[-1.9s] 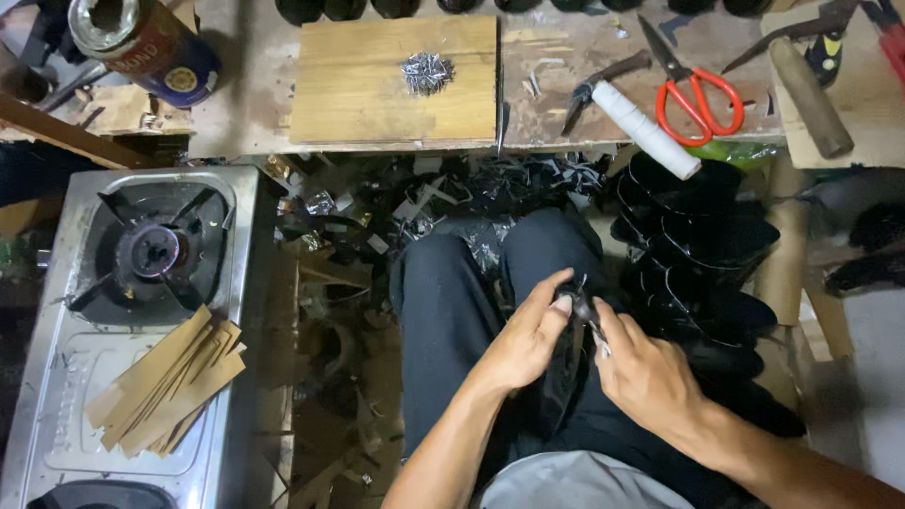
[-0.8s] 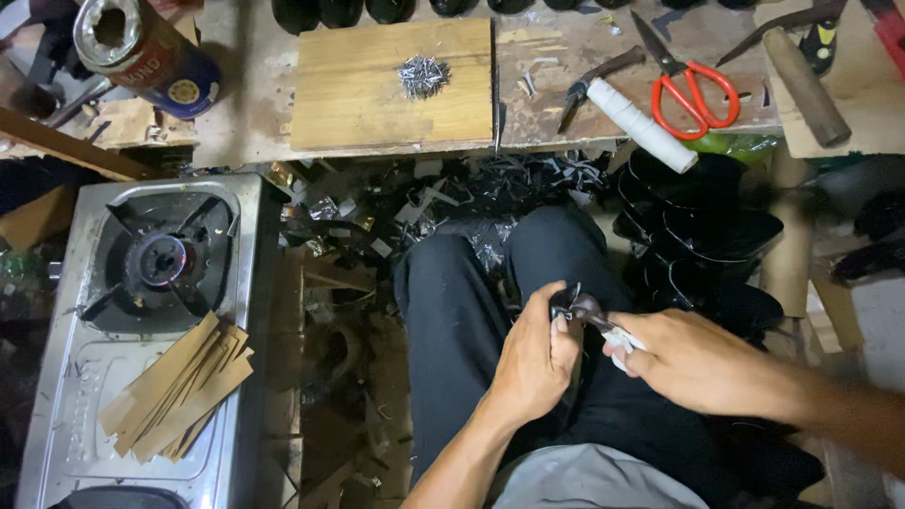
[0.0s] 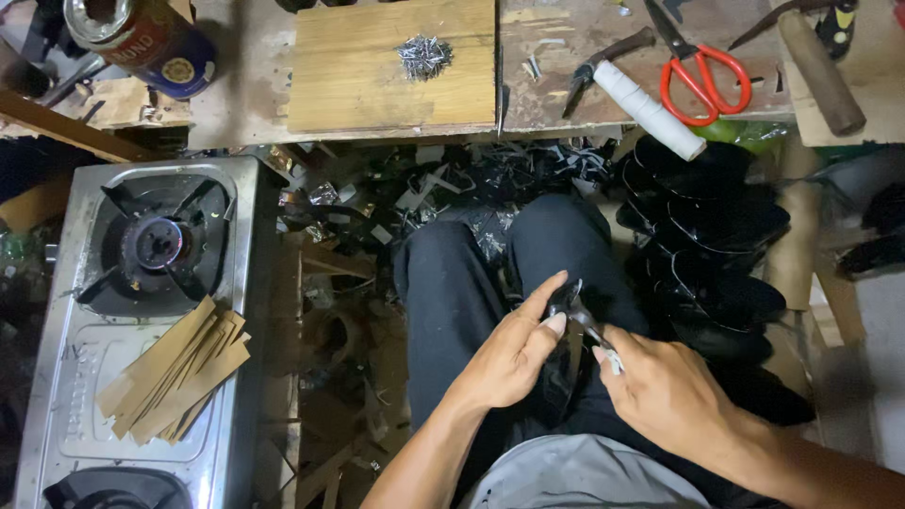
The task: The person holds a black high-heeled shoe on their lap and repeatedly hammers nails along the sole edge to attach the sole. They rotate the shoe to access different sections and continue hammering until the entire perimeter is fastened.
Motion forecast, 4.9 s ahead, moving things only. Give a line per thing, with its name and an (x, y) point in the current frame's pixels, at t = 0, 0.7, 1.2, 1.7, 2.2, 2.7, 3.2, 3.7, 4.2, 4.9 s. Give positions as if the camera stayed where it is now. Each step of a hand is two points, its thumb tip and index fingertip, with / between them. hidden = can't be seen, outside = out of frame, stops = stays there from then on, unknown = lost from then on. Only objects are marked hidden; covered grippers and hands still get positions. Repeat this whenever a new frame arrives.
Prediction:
black shoe on a last with tan insole: (561, 356) (536, 361) (539, 341) (543, 325) (540, 327) stops
lasting pliers with white-wrapped handles: (604, 349) (557, 372) (607, 406) stops
hammer with white-wrapped handle: (636, 100) (636, 100) (636, 100) (622, 79) (574, 276) (572, 268) (637, 284) (591, 296) (602, 280) (583, 290)
left hand: (560, 325)/(559, 274) (516, 339)/(527, 297) (504, 292)/(525, 264) (516, 236)/(540, 234) (482, 220)/(544, 224) (473, 223)/(536, 226) (472, 225)/(543, 231) (470, 222)/(543, 221) stops
right hand: (602, 357)/(600, 338) (566, 389)/(559, 332) (591, 400)/(597, 350) (607, 88)/(610, 43) (560, 285)/(579, 242) (566, 291)/(574, 265) (577, 289)/(581, 283) (568, 294)/(581, 272) (580, 302)/(583, 279) (576, 314)/(588, 288)

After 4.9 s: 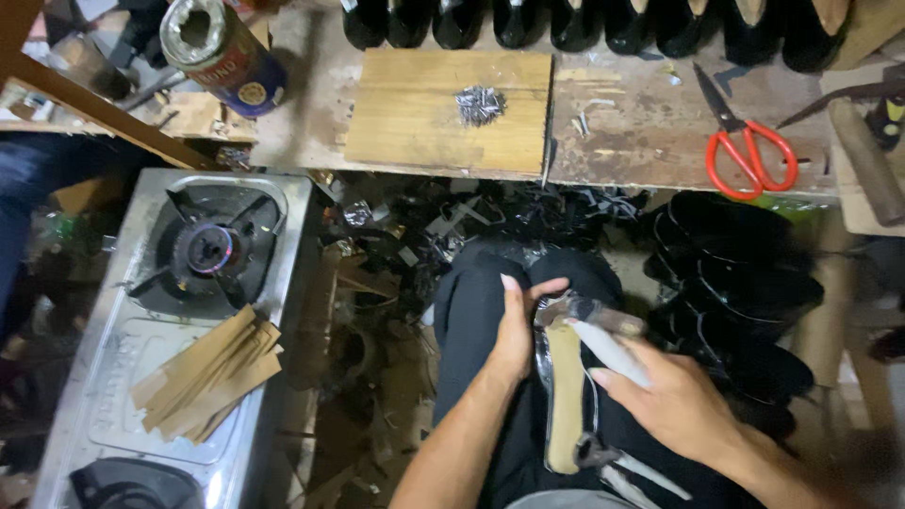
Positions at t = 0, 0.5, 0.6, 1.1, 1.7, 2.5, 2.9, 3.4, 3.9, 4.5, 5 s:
black shoe on a last with tan insole: (564, 387) (564, 381) (570, 385) (557, 390) (571, 399) (549, 382) (546, 375) (545, 376) (587, 400) (587, 400) (556, 360)
lasting pliers with white-wrapped handles: (624, 468) (624, 468) (624, 468) (624, 468) (645, 440) (613, 375) (532, 108) (563, 227) (662, 391) (658, 385) (625, 364)
hammer with white-wrapped handle: (608, 348) (653, 280) (686, 218) (686, 165) stops
left hand: (504, 270)/(570, 274) (536, 281)/(569, 280) (574, 312)/(567, 292) (543, 311)/(541, 309) (546, 338)/(557, 316) (512, 291)/(531, 289) (512, 280)/(538, 282) (525, 313)/(530, 291) (595, 379)/(579, 332) (598, 392)/(581, 344) (562, 363)/(543, 307)
right hand: (601, 373)/(615, 349) (636, 306)/(660, 275) (658, 235)/(695, 186) (602, 352)/(606, 333) (636, 464)/(617, 450) (594, 378)/(607, 396) (503, 98)/(504, 54) (543, 225)/(539, 232) (659, 402)/(647, 407) (652, 404)/(624, 367) (636, 383)/(603, 318)

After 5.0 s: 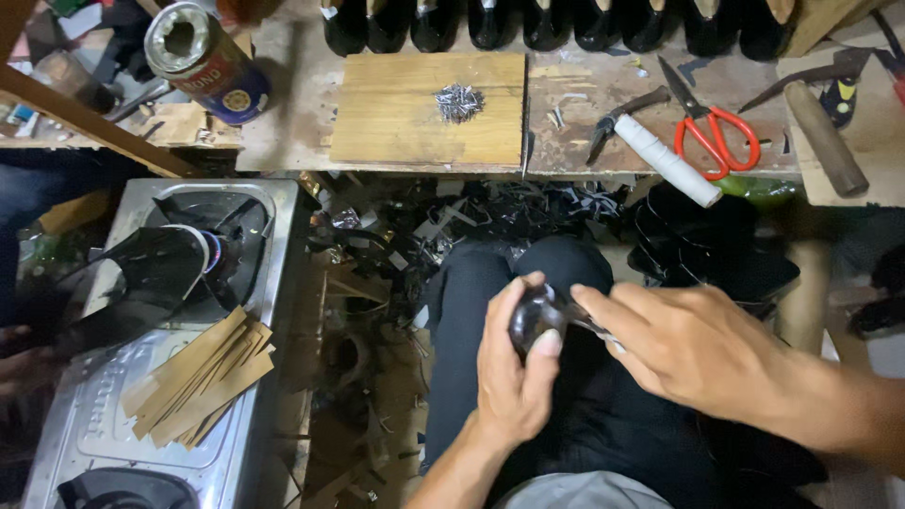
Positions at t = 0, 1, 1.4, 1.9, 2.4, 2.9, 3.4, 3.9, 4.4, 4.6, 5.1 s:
black shoe on a last with tan insole: (539, 332) (514, 332) (517, 326) (498, 321) (514, 327) (510, 323) (509, 326) (514, 332) (514, 330) (518, 336) (513, 338)
lasting pliers with white-wrapped handles: (605, 335) (564, 350) (567, 327) (528, 338) (566, 330) (548, 344) (555, 333) (563, 350) (531, 354) (557, 364) (539, 365)
left hand: (545, 335)/(524, 283) (497, 324)/(505, 292) (524, 331)/(511, 284) (480, 306)/(493, 278) (518, 329)/(508, 280) (491, 311)/(497, 285) (504, 336)/(505, 288) (509, 330)/(499, 294) (492, 322)/(499, 294) (503, 337)/(497, 298) (490, 332)/(494, 298)
right hand: (616, 352)/(581, 291) (558, 359)/(542, 355) (603, 334)/(548, 296) (539, 349)/(516, 296) (598, 343)/(544, 296) (549, 354)/(535, 315) (577, 340)/(532, 291) (571, 362)/(547, 342) (534, 358)/(520, 309) (557, 371)/(534, 335) (538, 363)/(524, 317)

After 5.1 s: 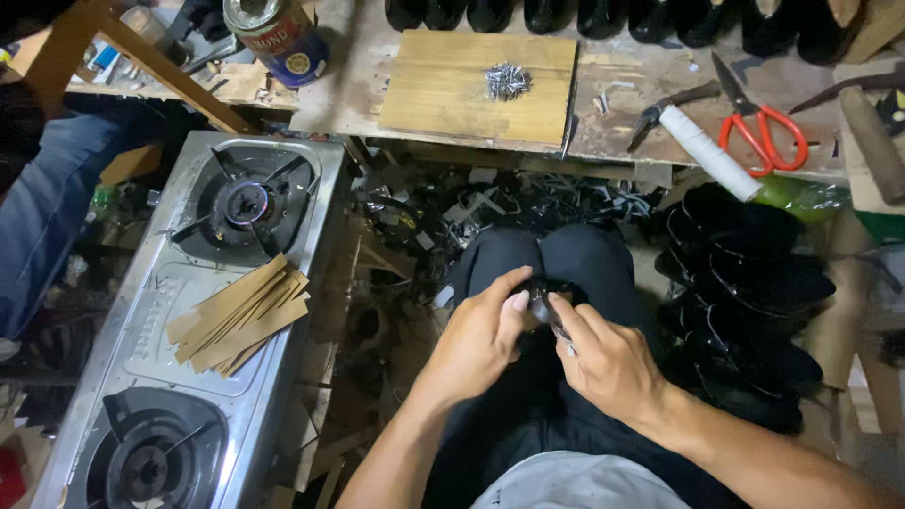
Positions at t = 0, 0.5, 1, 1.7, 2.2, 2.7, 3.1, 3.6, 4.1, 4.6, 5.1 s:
lasting pliers with white-wrapped handles: (564, 336) (566, 345) (572, 365) (569, 387) (577, 383) (571, 368) (568, 370) (568, 366) (565, 387) (552, 374) (573, 390)
left hand: (519, 301)/(525, 273) (524, 311)/(524, 283) (531, 335)/(529, 305) (516, 353)/(513, 314) (515, 349)/(513, 310) (517, 344)/(516, 303) (515, 342)/(516, 306) (530, 339)/(528, 301) (521, 348)/(525, 313) (524, 343)/(523, 312) (530, 365)/(529, 324)
right hand: (560, 341)/(552, 295) (576, 358)/(563, 303) (585, 383)/(568, 322) (575, 388)/(545, 398) (572, 390)/(557, 394) (558, 375)/(547, 357) (570, 379)/(559, 358) (580, 386)/(565, 342) (560, 394)/(551, 366) (556, 388)/(551, 344) (577, 405)/(563, 381)

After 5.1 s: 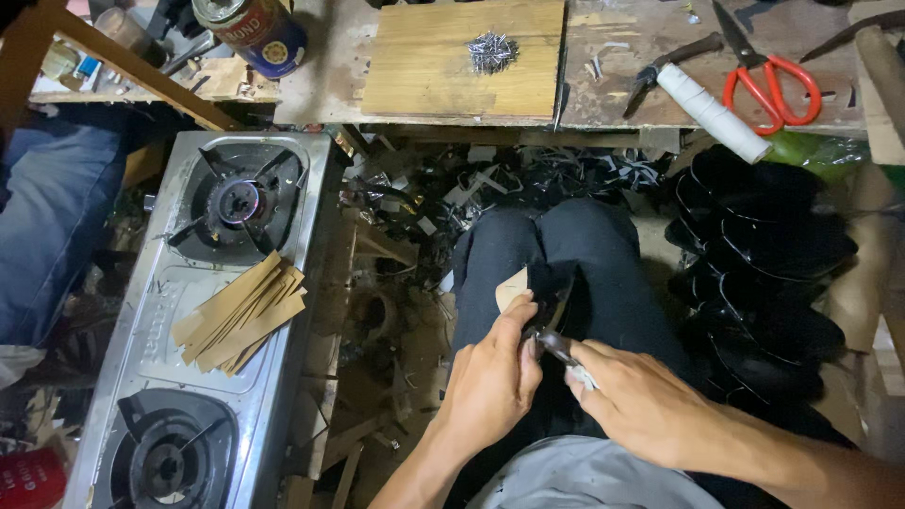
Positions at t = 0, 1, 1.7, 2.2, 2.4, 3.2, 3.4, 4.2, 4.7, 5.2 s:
black shoe on a last with tan insole: (539, 304) (538, 303) (526, 296) (516, 349) (536, 325) (568, 305) stops
lasting pliers with white-wrapped handles: (577, 370) (564, 375) (542, 344) (573, 407) stops
hammer with white-wrapped handle: (700, 103) (700, 103) (700, 103) (700, 103) (700, 103) (671, 271) (712, 288) (684, 266) (775, 246) (604, 252)
left hand: (528, 348)/(525, 306) (519, 343)/(516, 306) (486, 306)/(495, 290) (476, 312)/(489, 310) (522, 270)/(512, 266) (590, 209)/(591, 214) (586, 221)/(589, 225) (558, 191)/(594, 220) (547, 188)/(588, 218) (537, 181)/(589, 213)
right hand: (580, 387)/(566, 362) (563, 384)/(563, 371) (535, 349)/(543, 344) (563, 403)/(570, 386) (616, 231)/(629, 208) (642, 267)/(668, 223) (675, 297)/(682, 284) (655, 276)/(660, 269) (698, 244)/(685, 251) (607, 261)/(614, 239)

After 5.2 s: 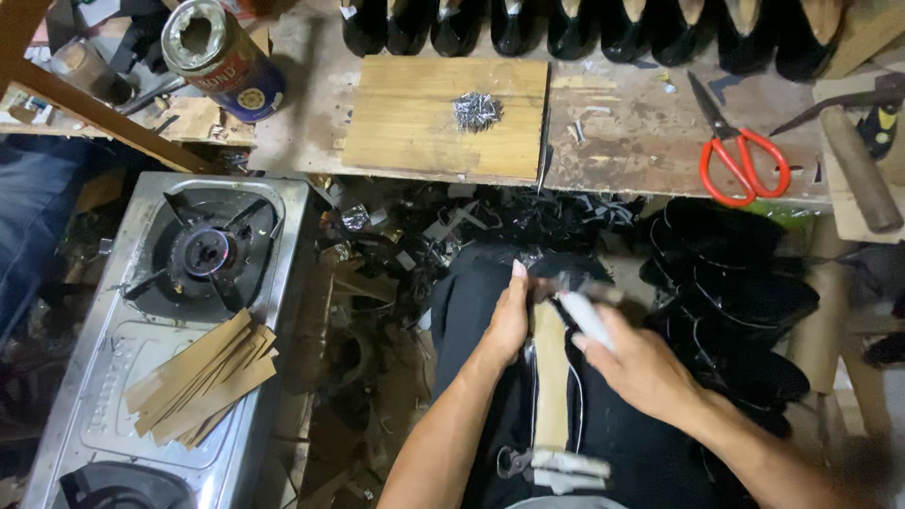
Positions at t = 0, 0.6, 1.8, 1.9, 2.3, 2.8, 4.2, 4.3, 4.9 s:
black shoe on a last with tan insole: (550, 370) (554, 375) (529, 401) (533, 403) (523, 399) (556, 398) (557, 421) (558, 422) (579, 425)
hammer with white-wrapped handle: (585, 318) (670, 354) (622, 334) (644, 254) (657, 156) (666, 170) stops
left hand: (519, 245)/(569, 276) (523, 250)/(570, 279) (471, 315)/(523, 330) (474, 316)/(527, 330) (459, 315)/(514, 324) (463, 284)/(517, 292) (553, 432)/(544, 340) (556, 427)/(548, 337) (595, 420)/(574, 324)
right hand: (589, 330)/(595, 307) (626, 349)/(635, 326) (615, 358)/(615, 327) (636, 282)/(636, 245) (621, 196)/(622, 149) (610, 408)/(559, 368) (554, 399)/(550, 329) (569, 398)/(561, 334) (606, 378)/(598, 350)

